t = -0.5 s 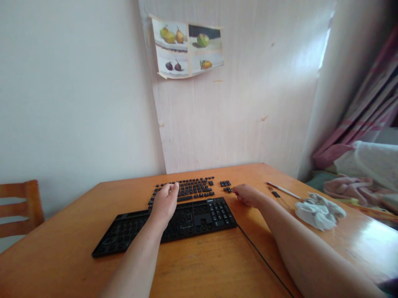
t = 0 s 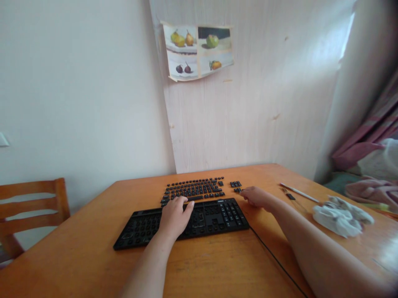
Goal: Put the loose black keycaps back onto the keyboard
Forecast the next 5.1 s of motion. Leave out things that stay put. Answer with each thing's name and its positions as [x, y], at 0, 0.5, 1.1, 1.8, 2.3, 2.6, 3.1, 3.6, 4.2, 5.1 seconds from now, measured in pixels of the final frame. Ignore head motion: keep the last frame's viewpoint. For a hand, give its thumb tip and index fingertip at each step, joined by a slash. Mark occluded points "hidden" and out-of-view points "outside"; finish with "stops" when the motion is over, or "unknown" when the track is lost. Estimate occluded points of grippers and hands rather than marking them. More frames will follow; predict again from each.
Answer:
left hand: [193, 203]/[189, 202] [206, 246]/[198, 201] [214, 247]/[204, 204] [222, 243]/[209, 205] unknown
right hand: [241, 194]/[246, 199] [244, 186]/[249, 193] [247, 185]/[250, 192] [247, 186]/[249, 193] [250, 189]/[253, 194] [250, 190]/[253, 194] [250, 190]/[252, 192] [246, 194]/[242, 191] [244, 194]/[241, 192] [244, 196]/[244, 195]

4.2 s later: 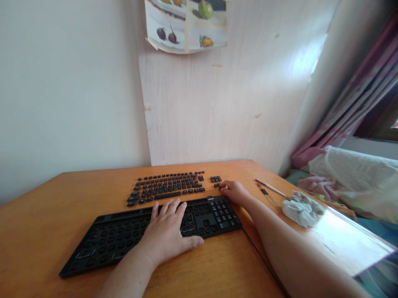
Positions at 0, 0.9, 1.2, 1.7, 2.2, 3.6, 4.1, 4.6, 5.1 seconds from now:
black arrow keycap: [220, 188] [221, 190] [222, 191] [213, 203] [209, 214] [210, 228] stops
right hand: [223, 190]/[221, 188] [223, 192]/[223, 191] [225, 193]/[225, 192] [217, 206]/[215, 204] [216, 217]/[212, 216] [216, 232]/[211, 230] stops

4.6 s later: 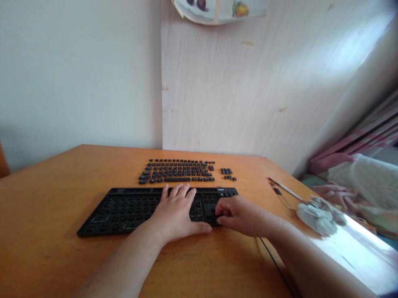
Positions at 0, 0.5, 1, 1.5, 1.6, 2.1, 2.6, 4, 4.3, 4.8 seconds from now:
right hand: [223, 222]/[219, 220] [223, 222]/[221, 220] [224, 219]/[221, 220] [230, 224]/[230, 235] [230, 224]/[229, 234] [231, 223]/[228, 233] [230, 223]/[224, 230] [236, 178]/[235, 177] [232, 178]/[229, 177] [228, 178]/[226, 176]

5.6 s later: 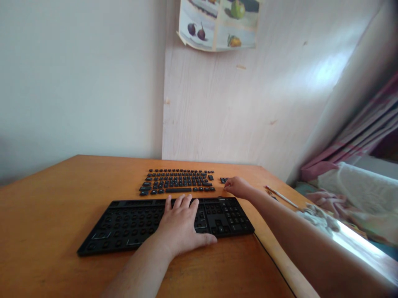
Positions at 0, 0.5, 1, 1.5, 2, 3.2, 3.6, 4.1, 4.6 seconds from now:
black arrow keycap: [225, 188] [225, 187] [215, 220] [212, 231] [211, 234] [213, 232] [214, 233] [214, 232] [213, 228]
left hand: [215, 241]/[198, 202] [216, 242]/[199, 201] [215, 245]/[199, 202] [214, 246]/[200, 202] [214, 250]/[200, 202] [213, 249]/[200, 202] [213, 248]/[200, 202] [211, 240]/[199, 201] [212, 239]/[198, 201]
right hand: [227, 189]/[226, 189] [226, 188]/[226, 190] [221, 223]/[219, 221] [219, 232]/[217, 230] [218, 235]/[216, 233] [218, 235]/[221, 235] [217, 235]/[221, 237] [220, 236]/[217, 240] [236, 201]/[238, 209]

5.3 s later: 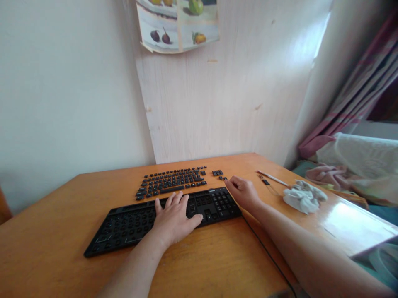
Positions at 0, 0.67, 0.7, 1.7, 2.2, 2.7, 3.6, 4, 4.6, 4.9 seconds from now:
left hand: [200, 215]/[188, 197] [200, 213]/[188, 197] [201, 214]/[188, 197] [199, 209]/[187, 196] [193, 217]/[210, 218] [194, 215]/[208, 215] [208, 224]/[197, 195] stops
right hand: [227, 182]/[233, 191] [227, 182]/[233, 191] [227, 182]/[233, 191] [228, 181]/[236, 191] [230, 181]/[236, 191] [230, 181]/[236, 191] [234, 183]/[234, 189] [233, 184]/[232, 186] [227, 180]/[225, 175] [227, 180]/[225, 177]

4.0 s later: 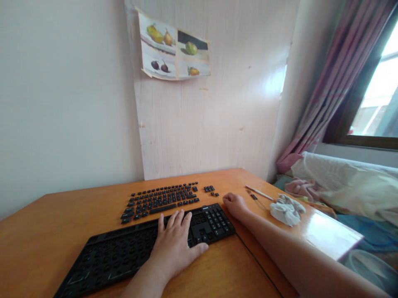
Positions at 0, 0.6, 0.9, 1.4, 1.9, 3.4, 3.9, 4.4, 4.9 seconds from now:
black arrow keycap: [216, 195] [216, 195] [217, 195] [217, 195] [217, 195] [210, 233] stops
right hand: [226, 200]/[224, 202] [219, 197]/[217, 191] [220, 196]/[217, 193] [219, 196]/[218, 194] [220, 196]/[220, 197] [216, 237]/[215, 236] [217, 237]/[217, 237] stops

